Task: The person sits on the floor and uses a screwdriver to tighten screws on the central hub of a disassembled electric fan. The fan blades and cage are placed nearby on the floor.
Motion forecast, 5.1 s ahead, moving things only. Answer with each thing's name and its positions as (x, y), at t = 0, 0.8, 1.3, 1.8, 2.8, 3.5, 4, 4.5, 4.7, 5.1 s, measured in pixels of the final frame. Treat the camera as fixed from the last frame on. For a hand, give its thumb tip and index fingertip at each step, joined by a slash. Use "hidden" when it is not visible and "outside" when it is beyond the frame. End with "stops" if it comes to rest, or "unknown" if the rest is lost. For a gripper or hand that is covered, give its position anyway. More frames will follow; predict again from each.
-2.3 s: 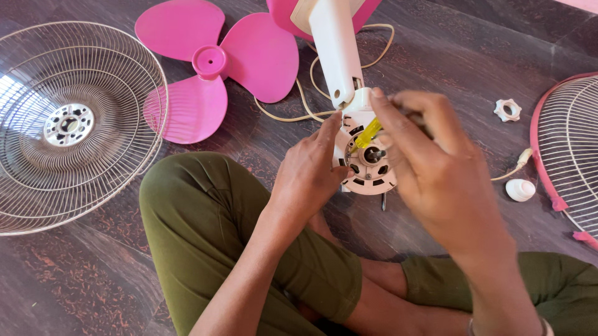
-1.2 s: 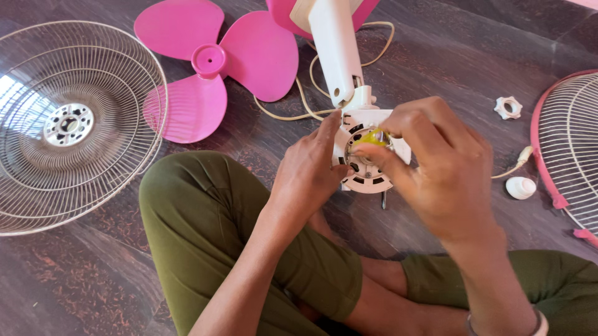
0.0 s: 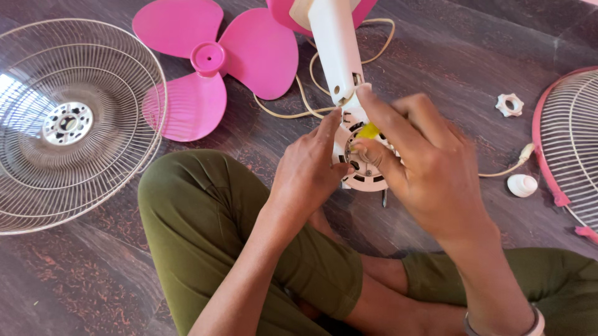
yellow screwdriver: (368, 133) (363, 135) (367, 134) (432, 112) (451, 133) (450, 134) (446, 138) (441, 141) (440, 143) (436, 142)
left hand: (347, 172)/(334, 111) (345, 172)/(332, 110) (349, 173)/(332, 110) (346, 172)/(340, 111) (352, 161)/(342, 113) stops
right hand: (355, 147)/(361, 94) (343, 146)/(361, 119) (357, 148)/(363, 111) (429, 110)/(454, 73) (450, 137)/(482, 94) (447, 141)/(476, 104) (447, 146)/(466, 104) (446, 150)/(462, 108) (443, 152)/(458, 110) (442, 149)/(451, 106)

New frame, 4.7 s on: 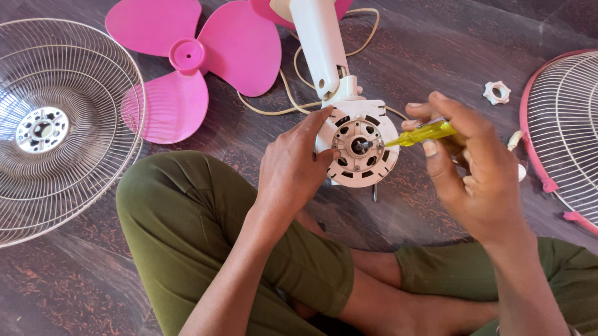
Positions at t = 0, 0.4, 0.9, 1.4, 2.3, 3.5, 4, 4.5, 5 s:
yellow screwdriver: (421, 134) (418, 133) (401, 133) (408, 135) (414, 137) (412, 128) (412, 131) (416, 131) (405, 128)
right hand: (426, 143)/(437, 100) (424, 140)/(431, 96) (399, 148)/(407, 104) (401, 145)/(417, 110) (403, 146)/(422, 117) (422, 135)/(438, 107) (413, 137)/(434, 119) (409, 136)/(442, 115) (422, 132)/(431, 108)

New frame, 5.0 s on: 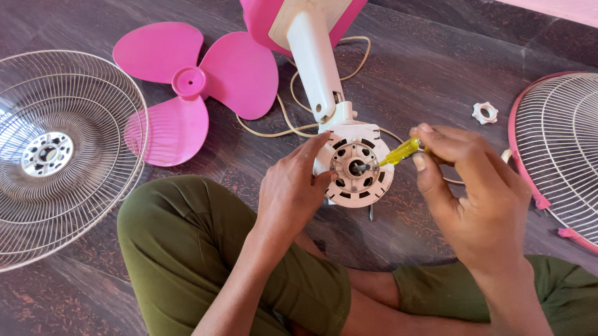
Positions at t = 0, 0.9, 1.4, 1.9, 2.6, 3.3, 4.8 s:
yellow screwdriver: (401, 152) (404, 154) (420, 156) (424, 158) (409, 165) (404, 169) (405, 168)
left hand: (333, 177)/(324, 133) (333, 177)/(324, 133) (334, 176)/(325, 131) (328, 174)/(312, 134) (318, 161)/(314, 150) (363, 163)/(316, 144) (367, 169)/(321, 146)
right hand: (417, 156)/(425, 134) (413, 154)/(422, 135) (425, 153)/(445, 133) (399, 154)/(404, 139) (385, 165)/(388, 157) (380, 164)/(380, 153) (382, 164)/(377, 153)

